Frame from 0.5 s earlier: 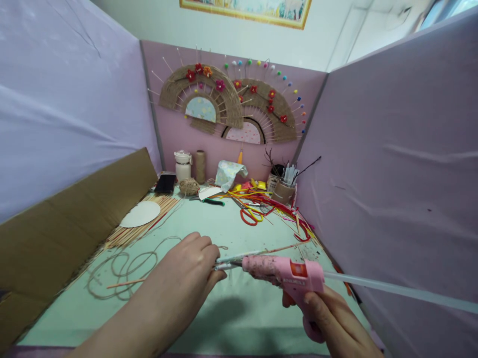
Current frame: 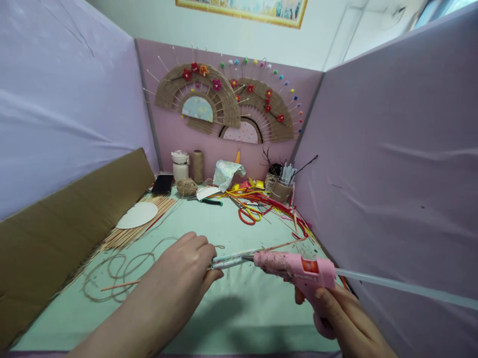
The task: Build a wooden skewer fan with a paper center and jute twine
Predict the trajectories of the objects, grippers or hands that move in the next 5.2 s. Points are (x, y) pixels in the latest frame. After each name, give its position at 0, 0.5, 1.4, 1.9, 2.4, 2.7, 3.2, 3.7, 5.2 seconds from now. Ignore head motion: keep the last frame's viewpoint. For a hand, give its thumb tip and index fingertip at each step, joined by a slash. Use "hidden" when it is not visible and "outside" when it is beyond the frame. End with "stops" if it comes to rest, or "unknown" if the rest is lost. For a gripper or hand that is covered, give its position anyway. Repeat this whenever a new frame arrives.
pink hot glue gun: hidden (318, 273) (330, 274) (341, 258) (305, 257) (311, 265) stops
wooden skewer fan with paper center: (234, 260) (235, 258) (236, 256) (228, 247) (220, 242) (222, 241) stops
loose length of jute twine: (118, 273) (118, 273) (118, 273) (118, 273) (118, 273) (118, 273) (99, 266) (94, 269) (102, 266)
left hand: (214, 269)/(211, 271) (215, 266)/(211, 269) (214, 265)/(211, 267) (212, 256)/(204, 256) (206, 249)/(196, 250) (205, 246)/(199, 244) (201, 246)/(200, 243) (201, 243)/(197, 244) (203, 242)/(199, 244)

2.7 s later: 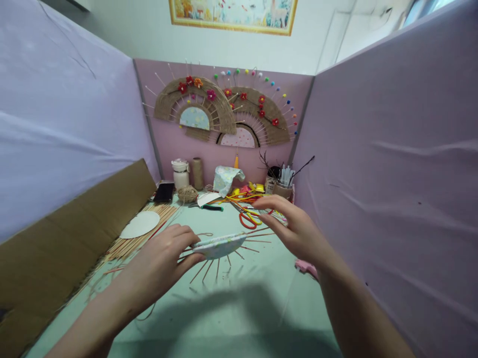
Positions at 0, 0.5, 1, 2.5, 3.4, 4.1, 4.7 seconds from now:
left hand: (203, 253)/(198, 251) (199, 253)/(199, 250) (199, 249)/(196, 251) (201, 249)/(197, 250) (200, 252)/(201, 239) (182, 239)/(184, 235) (180, 248)/(188, 248)
right hand: (259, 216)/(250, 210) (207, 235)/(203, 232) (226, 221)/(226, 224) (243, 230)/(237, 232) (241, 231)/(241, 235) stops

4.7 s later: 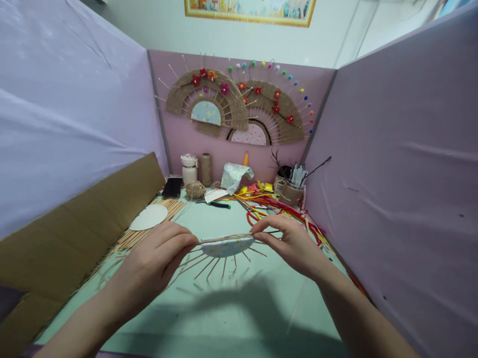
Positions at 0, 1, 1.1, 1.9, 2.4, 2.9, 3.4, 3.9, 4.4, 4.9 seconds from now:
loose length of jute twine: (111, 271) (123, 272) stops
left hand: (191, 246)/(198, 246) (230, 238)/(232, 242) (228, 238)/(234, 242) (225, 237)/(228, 243) (226, 237)/(228, 244) (227, 241)/(238, 243) (226, 241)/(237, 242) (227, 241)/(237, 244) (226, 244)/(237, 246) (228, 247)/(239, 245)
right hand: (254, 233)/(254, 237) (253, 234)/(253, 238) (253, 233)/(253, 238) (259, 226)/(256, 226) (248, 232)/(243, 229) (249, 233)/(246, 229) (265, 237)/(257, 237) (259, 234)/(257, 235) (254, 234)/(251, 231) (255, 233)/(247, 229)

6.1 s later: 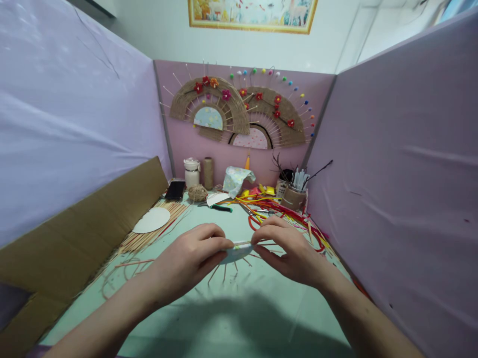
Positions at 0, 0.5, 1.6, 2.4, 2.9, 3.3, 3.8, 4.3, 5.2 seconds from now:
wooden skewer fan with paper center: (235, 252) (231, 251) (229, 255) (226, 254) (226, 256) (228, 258) (233, 249) (227, 229) (225, 227)
loose length of jute twine: (125, 275) (125, 275) (121, 278) (120, 279) (121, 278) (121, 279) (120, 278) (124, 278) (136, 277)
left hand: (223, 251)/(235, 250) (225, 248)/(231, 232) (216, 251)/(217, 244) (213, 250)/(211, 257) (213, 249)/(216, 242) (213, 247)/(223, 231) (211, 248)/(213, 231) (203, 242)/(207, 238) (215, 225)/(223, 224)
right hand: (258, 245)/(253, 245) (239, 253)/(232, 246) (227, 264)/(221, 250) (235, 260)/(227, 251) (225, 266)/(216, 253) (219, 278)/(212, 257) (242, 260)/(245, 226) (251, 247)/(250, 245) (233, 225)/(235, 222)

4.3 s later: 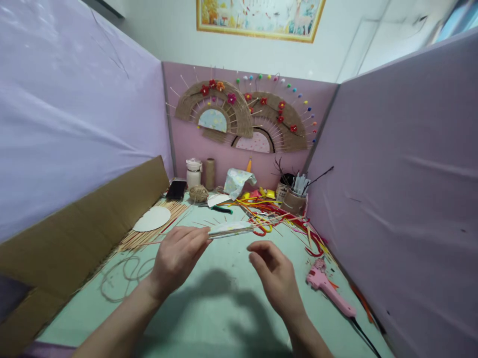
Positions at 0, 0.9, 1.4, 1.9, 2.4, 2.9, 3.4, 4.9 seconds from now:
wooden skewer fan with paper center: (230, 230) (227, 228) (220, 232) (221, 233) (222, 233) (223, 234) (223, 235) (217, 233)
left hand: (206, 242)/(210, 238) (217, 226)/(225, 225) (209, 231)/(213, 227) (210, 232)/(213, 230) (211, 233)/(213, 231) (211, 233)/(214, 231) (211, 233)/(215, 231) (207, 231)/(210, 228)
right hand: (254, 249)/(253, 246) (235, 227)/(237, 223) (217, 243)/(228, 224) (218, 241)/(228, 226) (216, 243)/(229, 226) (218, 243)/(229, 227) (215, 245)/(228, 229) (225, 239)/(226, 229)

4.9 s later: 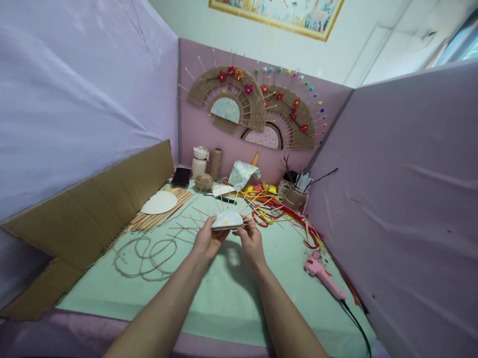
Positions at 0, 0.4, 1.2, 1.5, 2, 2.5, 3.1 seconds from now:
wooden skewer fan with paper center: (228, 220) (227, 220) (229, 220) (231, 221) (240, 218) stops
left hand: (217, 218)/(221, 215) (217, 217)/(220, 215) (218, 217)/(222, 215) (219, 217)/(224, 216) (239, 226)/(231, 210) (236, 223)/(234, 215) (229, 217)/(233, 216)
right hand: (237, 226)/(237, 217) (238, 226)/(236, 217) (233, 226)/(238, 217) (240, 221)/(245, 213) (251, 218)/(249, 217) (252, 218)/(250, 219) (253, 218)/(253, 219)

